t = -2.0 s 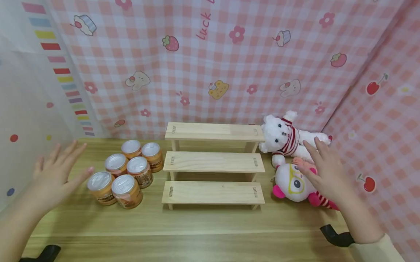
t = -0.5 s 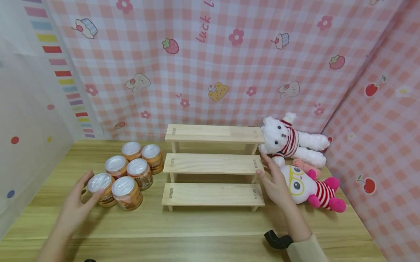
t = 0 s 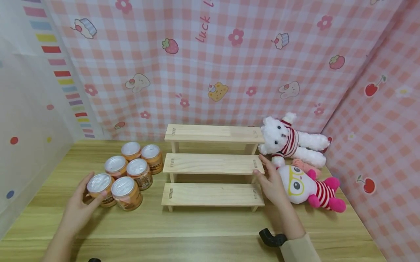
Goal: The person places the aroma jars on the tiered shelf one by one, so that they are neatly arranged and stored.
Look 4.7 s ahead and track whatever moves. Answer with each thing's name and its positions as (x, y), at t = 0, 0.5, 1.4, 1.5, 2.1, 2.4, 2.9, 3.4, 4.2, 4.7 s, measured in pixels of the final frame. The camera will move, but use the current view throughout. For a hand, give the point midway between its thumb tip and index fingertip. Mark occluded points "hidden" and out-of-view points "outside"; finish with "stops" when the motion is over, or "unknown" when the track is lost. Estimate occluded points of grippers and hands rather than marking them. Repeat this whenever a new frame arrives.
orange aroma jar with silver lid: (103, 190) (102, 191) (95, 184) (94, 180) (97, 164) (108, 158) (129, 147) (158, 141) (200, 130) (223, 123)
left hand: (103, 180) (104, 181) (96, 174) (94, 170) (98, 154) (107, 148) (130, 137) (158, 131) (201, 120) (223, 113)

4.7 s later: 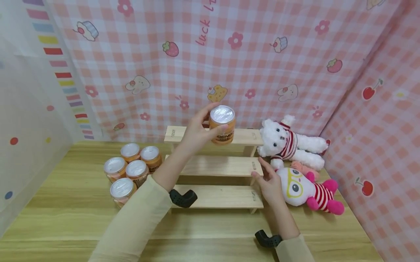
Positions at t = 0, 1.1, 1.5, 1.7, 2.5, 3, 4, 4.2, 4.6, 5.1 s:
orange aroma jar with silver lid: (222, 124) (235, 124) stops
left hand: (222, 115) (236, 113) (236, 113) (236, 113) (225, 113) (210, 127) (164, 150) (151, 155) (133, 163) (121, 174)

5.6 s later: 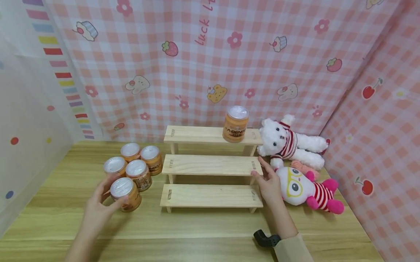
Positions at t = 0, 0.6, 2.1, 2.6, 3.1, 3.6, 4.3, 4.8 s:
orange aroma jar with silver lid: (125, 194) (125, 195) (132, 178) (155, 154) (179, 136) (197, 125) stops
left hand: (126, 182) (127, 185) (132, 168) (156, 143) (179, 126) (197, 115) (199, 112) (195, 114)

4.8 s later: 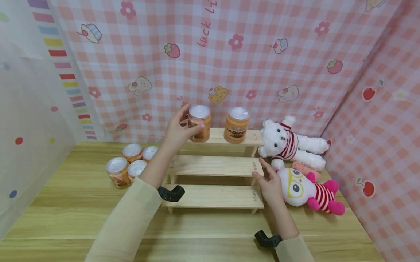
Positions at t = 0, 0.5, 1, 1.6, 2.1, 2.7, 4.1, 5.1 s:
orange aroma jar with silver lid: (119, 172) (119, 172) (119, 172) (119, 172) (119, 172) (118, 174) (112, 163) (152, 159)
left hand: (197, 115) (180, 132) (151, 147) (119, 159) (117, 165) (121, 166) (113, 156) (152, 152)

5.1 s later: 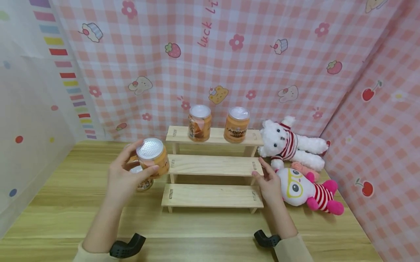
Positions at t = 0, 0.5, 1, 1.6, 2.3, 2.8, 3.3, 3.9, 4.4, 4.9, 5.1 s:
orange aroma jar with silver lid: (153, 158) (183, 158) (211, 157) (232, 154) (237, 155) stops
left hand: (152, 152) (182, 151) (210, 150) (231, 147) (237, 148) (237, 149) (233, 149) (205, 155) (176, 160) (149, 161) (142, 162)

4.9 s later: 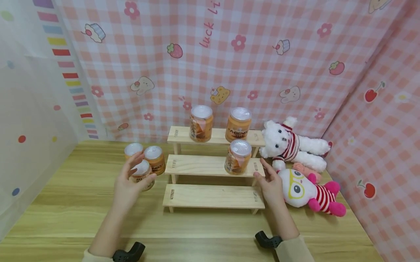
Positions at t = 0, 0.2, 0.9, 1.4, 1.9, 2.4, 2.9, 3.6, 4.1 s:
orange aroma jar with silver lid: (142, 175) (142, 175) (142, 175) (142, 175) (140, 175) (137, 171) (140, 165) (167, 159) (183, 155)
left hand: (151, 161) (143, 162) (141, 167) (142, 168) (141, 168) (137, 164) (140, 158) (166, 152) (183, 149)

